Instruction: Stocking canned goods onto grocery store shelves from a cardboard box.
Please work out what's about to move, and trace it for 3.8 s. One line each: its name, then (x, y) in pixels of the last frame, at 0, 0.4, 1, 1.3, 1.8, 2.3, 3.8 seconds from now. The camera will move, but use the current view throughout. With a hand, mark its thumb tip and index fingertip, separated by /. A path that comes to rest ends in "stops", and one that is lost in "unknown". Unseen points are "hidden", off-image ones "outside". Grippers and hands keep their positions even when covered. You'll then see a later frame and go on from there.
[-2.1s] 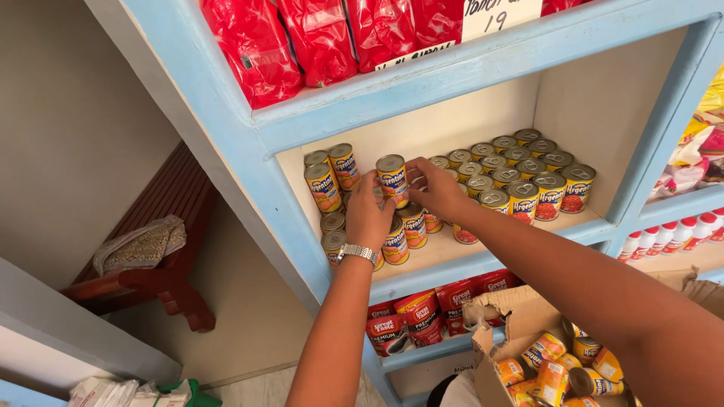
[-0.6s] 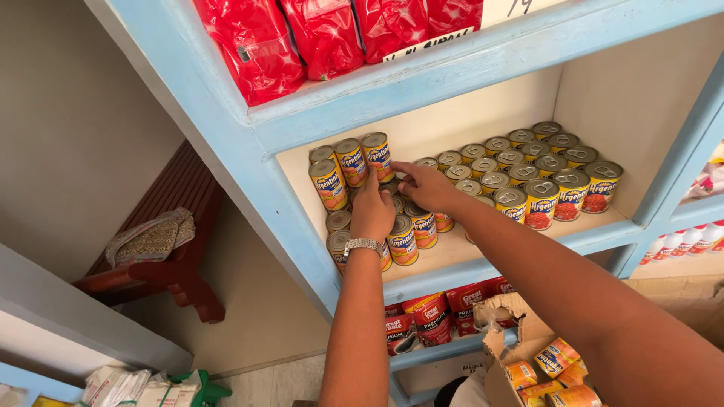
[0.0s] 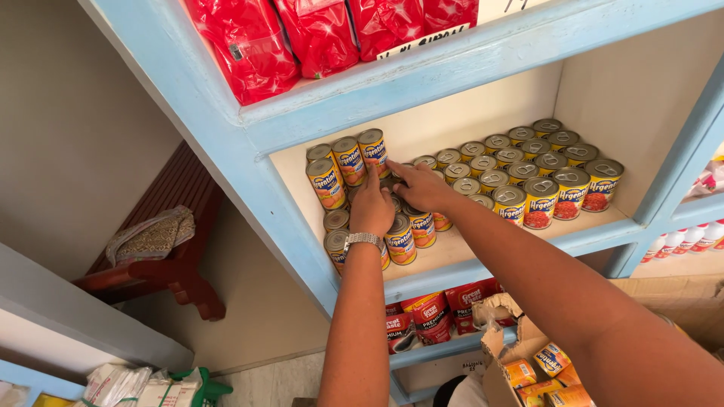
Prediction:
left hand: (385, 188)/(371, 161) (385, 187)/(371, 163) (386, 178)/(384, 174) (389, 175)/(387, 181) (460, 226)/(462, 226) outside outside
right hand: (394, 189)/(388, 159) (390, 188)/(387, 160) (447, 173)/(442, 162) (521, 309)/(508, 305) outside/(614, 403) outside outside

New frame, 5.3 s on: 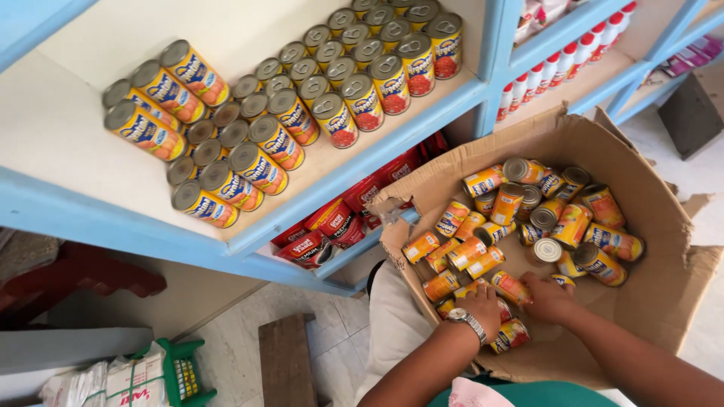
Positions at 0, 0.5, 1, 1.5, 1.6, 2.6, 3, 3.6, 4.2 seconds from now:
yellow Argentina meat loaf can: (511, 288) (505, 282) (504, 286) (502, 289) (501, 288) (497, 252) (461, 231) (400, 227) (317, 207)
left hand: (490, 320)/(487, 289) (487, 308)/(477, 276) (489, 293)/(477, 269) (506, 299)/(479, 276) (505, 296)/(479, 273) (497, 260)/(476, 232) (470, 251)/(444, 217) (421, 252)/(385, 211) (344, 233)/(304, 202)
right hand: (522, 307)/(522, 281) (514, 301)/(517, 282) (513, 300)/(509, 285) (508, 296)/(503, 291) (507, 292)/(502, 289) (506, 262)/(501, 238) (480, 246)/(472, 215) (433, 225)/(424, 207) (360, 206)/(352, 167)

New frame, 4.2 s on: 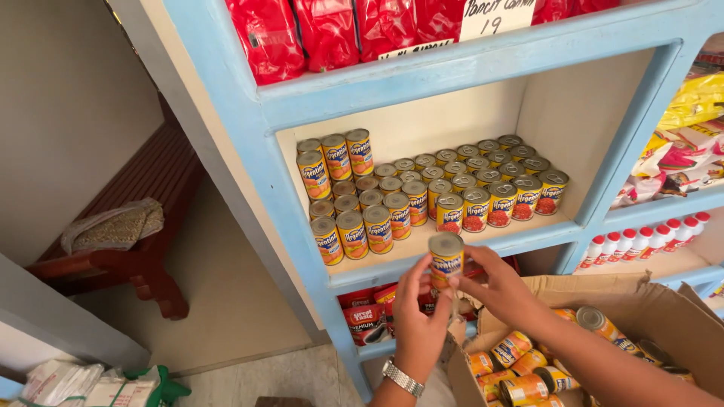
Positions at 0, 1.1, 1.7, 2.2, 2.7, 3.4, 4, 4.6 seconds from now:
yellow Argentina meat loaf can: (446, 261) (363, 183) (354, 177) (354, 178) (354, 177) (342, 175) stops
left hand: (449, 292)/(429, 256) (363, 213)/(355, 188) (361, 208)/(350, 186) (369, 210)/(352, 187) (369, 208)/(347, 184) (355, 206)/(342, 172) (557, 387)/(566, 359) outside
right hand: (455, 280)/(455, 250) (372, 193)/(375, 168) (382, 193)/(370, 183) (388, 205)/(369, 185) (384, 204)/(372, 183) (539, 335)/(527, 330) (585, 375)/(578, 365) outside

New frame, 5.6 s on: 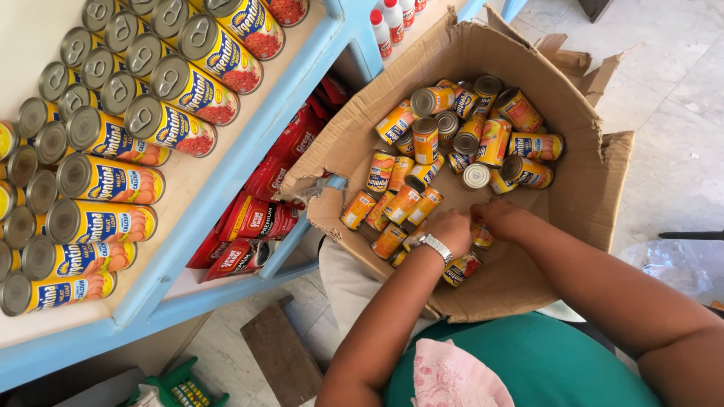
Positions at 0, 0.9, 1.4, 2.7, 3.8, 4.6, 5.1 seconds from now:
yellow Argentina meat loaf can: (482, 234) (474, 231) (469, 227) (467, 224) (444, 206) (340, 218) (183, 231)
left hand: (474, 233)/(466, 221) (474, 238)/(464, 214) (446, 225)/(449, 215) (455, 224)/(447, 218) (447, 228)/(422, 200) (341, 272)/(299, 230) (186, 302)/(92, 270)
right hand: (486, 231)/(476, 220) (480, 205)/(468, 198) (475, 221)/(468, 208) (480, 235)/(471, 216) (452, 226)/(451, 201) (364, 236)/(357, 204) (220, 257)/(190, 203)

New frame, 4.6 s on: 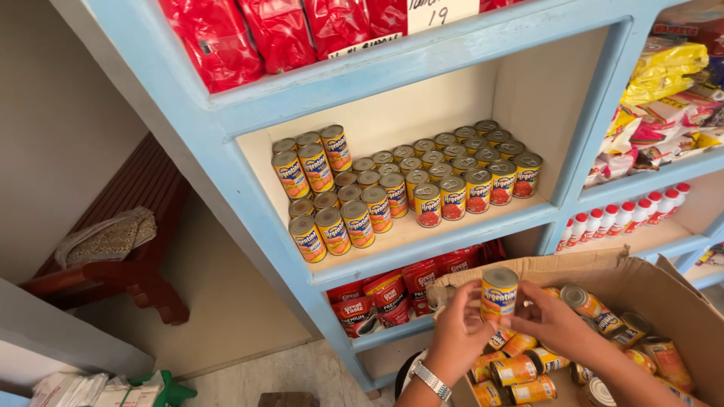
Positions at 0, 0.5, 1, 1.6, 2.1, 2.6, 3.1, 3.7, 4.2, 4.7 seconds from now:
yellow Argentina meat loaf can: (498, 297) (441, 237) (376, 188) (361, 173) (356, 168) (344, 165) (345, 166) (344, 159) stops
left hand: (495, 324)/(481, 282) (437, 264)/(417, 221) (377, 209)/(355, 178) (361, 201)/(347, 181) (352, 199)/(346, 176) (348, 197)/(334, 171) (350, 197)/(338, 176) (347, 193)/(342, 179) (409, 220)/(413, 209) (541, 317)/(549, 313)
right hand: (504, 322)/(504, 301) (445, 262)/(444, 229) (381, 210)/(380, 185) (368, 188)/(371, 161) (363, 181)/(373, 169) (362, 188)/(357, 170) (362, 188)/(358, 172) (432, 236)/(425, 217) (593, 349)/(584, 334) (612, 320)/(607, 311)

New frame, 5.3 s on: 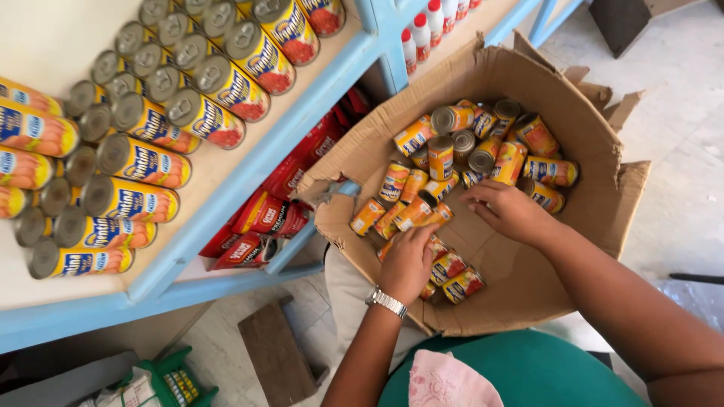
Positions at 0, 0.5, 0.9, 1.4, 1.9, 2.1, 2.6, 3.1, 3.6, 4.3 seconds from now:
yellow and red corned beef can: (447, 268) (447, 268) (447, 268) (462, 261) (458, 262) (461, 263) (462, 262) (465, 259) (470, 257) (479, 250)
left hand: (429, 244)/(436, 224) (431, 265)/(432, 248) (432, 272)/(435, 257) (444, 265)/(442, 265) (450, 294)/(447, 290) (448, 293)/(444, 293) (457, 289)/(451, 290) (469, 285)/(456, 276) (468, 289)/(459, 271) (469, 280)/(478, 242)
right hand: (474, 208)/(465, 199) (465, 246)/(453, 240) (474, 260)/(449, 247) (477, 264)/(453, 252) (482, 263)/(458, 254) (485, 264)/(457, 256) (485, 258)/(464, 253) (485, 258)/(471, 247) (490, 264)/(470, 246) (491, 265)/(483, 233)

